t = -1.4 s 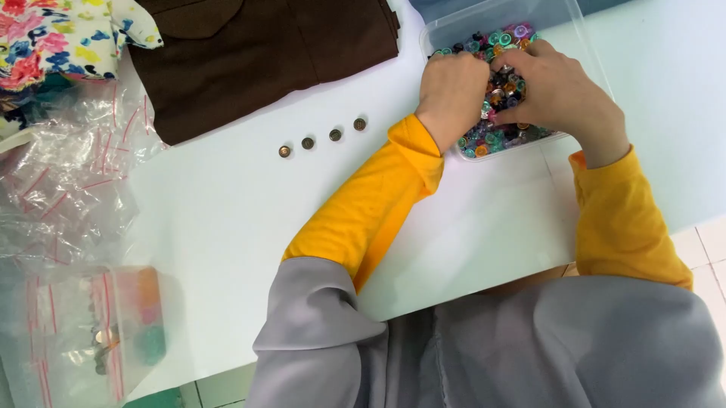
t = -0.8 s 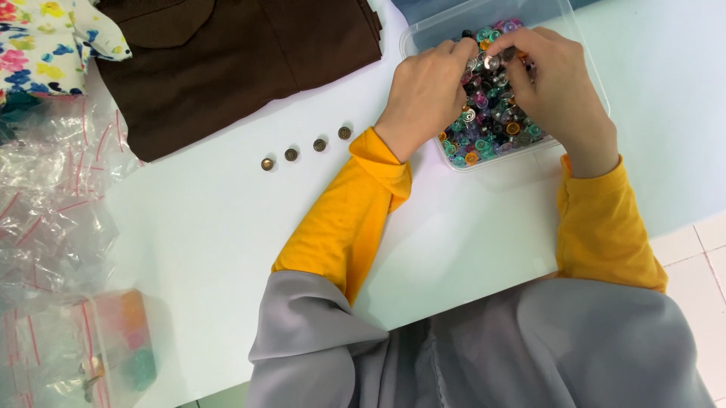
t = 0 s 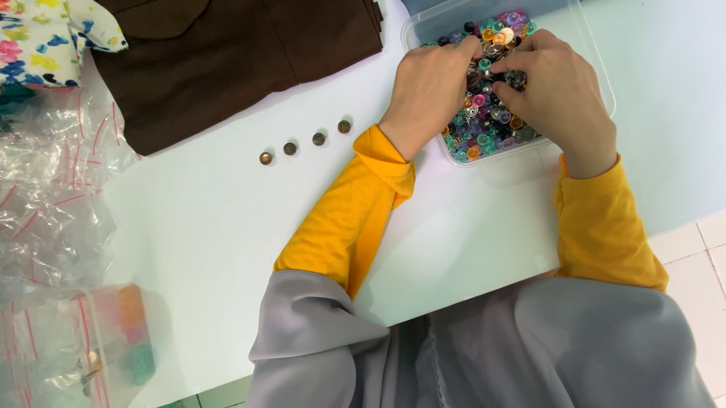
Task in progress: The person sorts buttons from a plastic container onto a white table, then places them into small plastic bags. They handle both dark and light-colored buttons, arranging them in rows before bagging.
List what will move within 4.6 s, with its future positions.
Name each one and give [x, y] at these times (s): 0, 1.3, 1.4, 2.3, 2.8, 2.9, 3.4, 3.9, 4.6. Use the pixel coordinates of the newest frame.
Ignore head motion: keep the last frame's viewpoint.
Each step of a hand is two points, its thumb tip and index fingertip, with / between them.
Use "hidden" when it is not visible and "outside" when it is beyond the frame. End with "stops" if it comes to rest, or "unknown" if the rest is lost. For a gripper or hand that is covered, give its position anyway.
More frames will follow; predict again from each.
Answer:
dark bronze button: hidden [469, 35] [471, 35] [330, 166] [326, 159] [325, 157] stops
dark bronze button: hidden [508, 46] [510, 44] [355, 177] [353, 142] stops
left hand: [448, 70]/[473, 57] [469, 47]/[480, 34] [465, 44]/[474, 30] [326, 174]/[321, 163] [325, 168]/[318, 161] [324, 166]/[319, 159] [318, 161]/[318, 155] [319, 160]/[320, 153] [323, 165]/[321, 155]
right hand: [498, 86]/[493, 69] [514, 44]/[509, 37] [518, 37]/[512, 39] [349, 182]/[340, 173] [351, 150]/[348, 150] [352, 149]/[349, 149] [354, 145]/[346, 145] [352, 146]/[347, 143] [355, 150]/[348, 144]

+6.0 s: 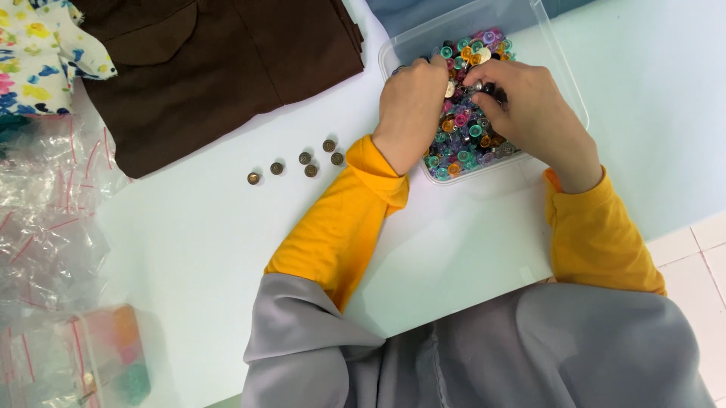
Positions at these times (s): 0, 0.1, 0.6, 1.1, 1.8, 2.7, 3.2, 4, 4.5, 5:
left hand: [415, 102]/[433, 80] [420, 84]/[434, 78] [428, 76]/[449, 43] [432, 71]/[452, 51] [434, 86]/[444, 92] [434, 97]/[445, 96] [435, 106]/[443, 109] [435, 92]/[433, 115] [437, 86]/[441, 96] [437, 90]/[440, 98]
right hand: [477, 98]/[467, 84] [484, 88]/[471, 72] [485, 84]/[469, 69] [465, 114]/[449, 103] [485, 94]/[466, 83] [475, 97]/[466, 84] [473, 110]/[466, 109] [467, 124]/[460, 111] [464, 112]/[464, 110] [467, 113]/[460, 112]

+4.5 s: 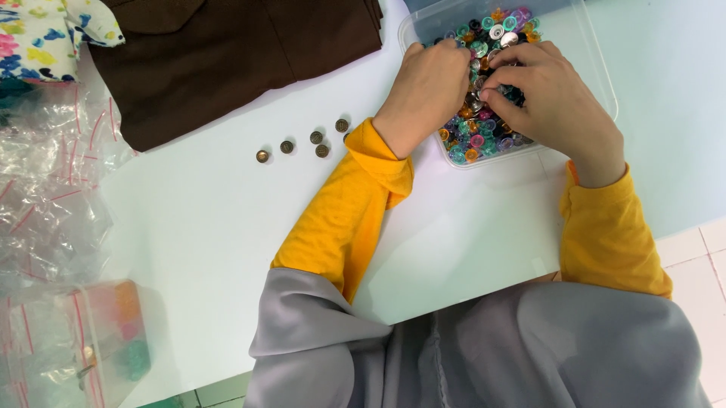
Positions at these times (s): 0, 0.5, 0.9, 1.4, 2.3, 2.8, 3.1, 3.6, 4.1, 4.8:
dark bronze button: hidden hidden hidden [478, 49] [372, 131] [294, 175] [276, 173] [262, 177] stops
dark bronze button: hidden hidden hidden hidden hidden [403, 90] [302, 170] [295, 164] stops
left hand: [458, 67]/[461, 79] [458, 72]/[460, 81] [458, 68]/[462, 77] [474, 66]/[488, 44] [375, 142]/[379, 126] [294, 186]/[293, 168] [274, 184]/[266, 170] [257, 184]/[257, 180] [263, 185]/[257, 182] [281, 182]/[275, 174]
right hand: [486, 95]/[486, 93] [489, 96]/[481, 95] [482, 113]/[472, 99] [509, 63]/[498, 46] [476, 106]/[468, 96] [411, 96]/[398, 89] [305, 171]/[296, 167] [296, 160]/[288, 156] [297, 157]/[292, 153] [399, 131]/[405, 115]

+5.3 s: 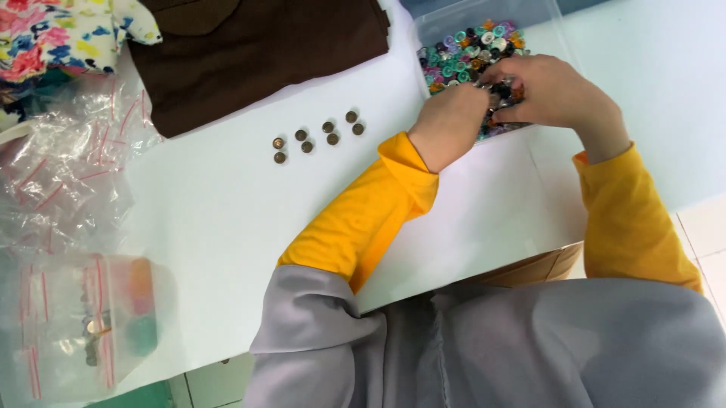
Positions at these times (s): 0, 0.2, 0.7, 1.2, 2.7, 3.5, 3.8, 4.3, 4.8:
dark bronze button: hidden hidden [496, 70] [507, 57] [521, 50] [516, 49] [513, 58] [528, 37] [528, 43]
left hand: [467, 112]/[478, 122] [464, 113]/[474, 100] [449, 90]/[455, 94] [471, 75]/[479, 77] [469, 98]/[492, 88] [472, 92]/[483, 85] [479, 75]/[490, 73] [483, 72]/[489, 51] [492, 64]/[498, 69]
right hand: [496, 120]/[482, 84] [492, 115]/[481, 79] [490, 92]/[483, 76] [504, 72]/[492, 73] [525, 60]/[504, 57] [519, 52]/[509, 47] [517, 68]/[511, 51] [526, 45]/[534, 34] [537, 56]/[529, 38]

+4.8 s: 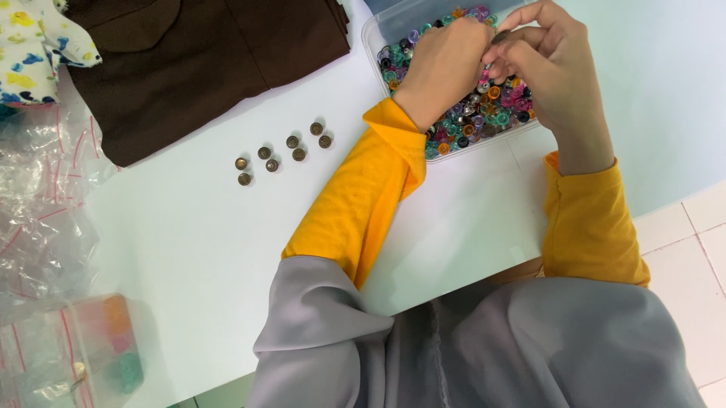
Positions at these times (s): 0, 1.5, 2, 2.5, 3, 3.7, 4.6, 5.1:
dark bronze button: [500, 37] [213, 180] [215, 176] stops
small clear zip bag: hidden hidden hidden hidden [89, 188] [99, 212] [178, 210] [187, 224]
left hand: [467, 55]/[473, 62] [204, 199]/[208, 195] [203, 195]/[203, 194] [150, 210]/[140, 203] [107, 226]/[105, 225] [105, 230]/[105, 227] [130, 215]/[136, 210] [232, 211]/[180, 196]
right hand: [511, 52]/[501, 31] [208, 171]/[210, 179] [208, 167]/[213, 177] [164, 193]/[158, 186] [125, 199]/[94, 182] [127, 227]/[99, 204] [203, 190]/[200, 174] [208, 209]/[194, 196]

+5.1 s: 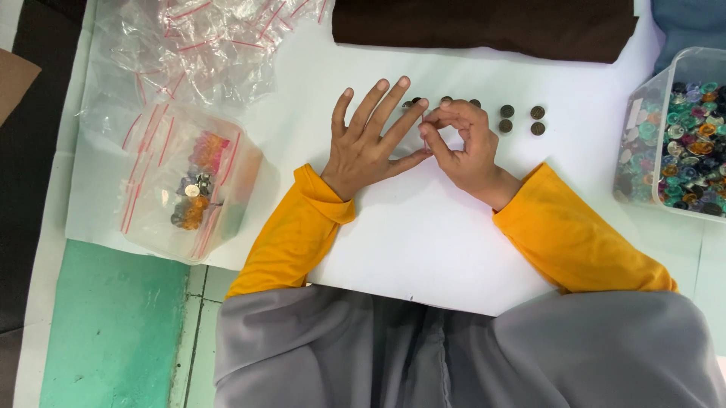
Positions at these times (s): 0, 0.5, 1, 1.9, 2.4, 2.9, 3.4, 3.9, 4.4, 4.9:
dark bronze button: [438, 119] [438, 119] [438, 119] [438, 119] [438, 119] [445, 118] [455, 117] [433, 119] hidden hidden
dark bronze button: [407, 107] [407, 107] [407, 108] [456, 87] hidden hidden hidden hidden hidden hidden
dark bronze button: [416, 102] hidden hidden [459, 81] hidden hidden hidden hidden hidden hidden
shiny brass button: [446, 101] [446, 101] [446, 101] [446, 101] [446, 101] [452, 107] [459, 115] [436, 113] hidden hidden
small clear zip bag: [403, 128] [408, 121] [369, 85] [441, 85] [380, 55] [385, 89] [418, 129] [421, 125] [428, 121] [405, 102]
left hand: [438, 141]/[424, 100] [424, 135]/[421, 99] [389, 102]/[358, 58] [463, 100]/[454, 60] [390, 67]/[369, 28] [376, 61]/[417, 49] [433, 126]/[457, 113] [426, 121]/[460, 113] [417, 109]/[454, 98] [376, 82]/[425, 59]
right hand: [428, 126]/[445, 108] [425, 147]/[412, 135] [411, 126]/[396, 109] [461, 88]/[461, 79] [463, 97]/[447, 92] [452, 112]/[434, 107] [451, 123]/[459, 107] [445, 137]/[452, 103] [462, 137]/[463, 102] [431, 136]/[452, 90]

